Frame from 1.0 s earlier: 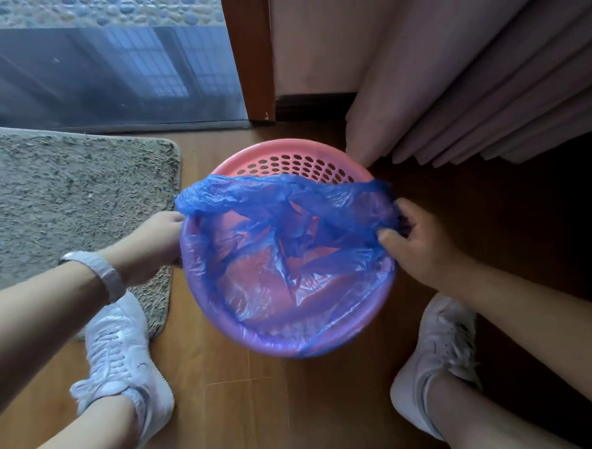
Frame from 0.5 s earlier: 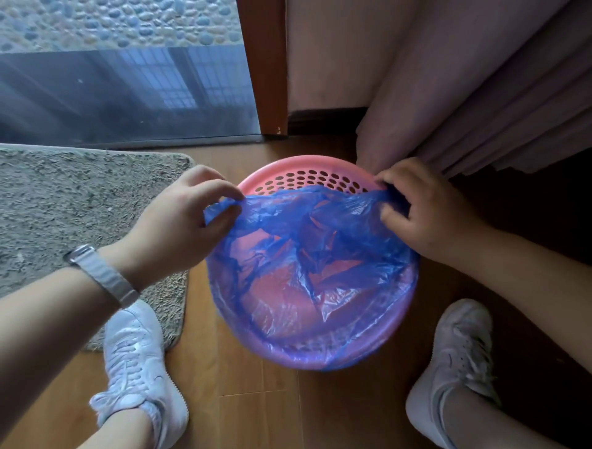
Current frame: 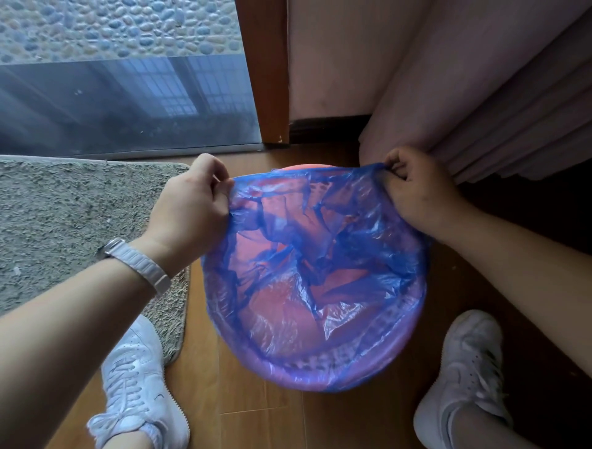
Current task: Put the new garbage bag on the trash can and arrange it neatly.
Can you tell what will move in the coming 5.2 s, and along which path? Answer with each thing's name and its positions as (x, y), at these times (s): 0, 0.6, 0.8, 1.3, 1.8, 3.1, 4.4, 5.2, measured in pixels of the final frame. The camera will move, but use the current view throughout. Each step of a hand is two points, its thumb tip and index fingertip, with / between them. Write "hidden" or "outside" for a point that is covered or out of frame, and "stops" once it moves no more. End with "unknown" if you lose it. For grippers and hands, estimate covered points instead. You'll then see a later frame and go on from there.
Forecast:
pink plastic trash can: (314, 276) (314, 276) (314, 276) (317, 304) (320, 306) (318, 295) (314, 308) (337, 297)
blue translucent garbage bag: (314, 270) (313, 281) (315, 284) (313, 304) (311, 308) (303, 301) (301, 317) (325, 303)
left hand: (230, 177)/(227, 180) (236, 171)/(240, 172) (306, 188)/(296, 172) (307, 202)/(276, 206) (352, 215)/(343, 189) (320, 192)/(294, 189) (359, 219)/(336, 205) (345, 196)/(335, 189)
right hand: (377, 168)/(380, 172) (382, 172)/(383, 168) (333, 197)/(341, 182) (337, 215)/(349, 205) (361, 218)/(370, 210) (376, 216)/(378, 207) (351, 227)/(360, 218) (370, 213)/(374, 196)

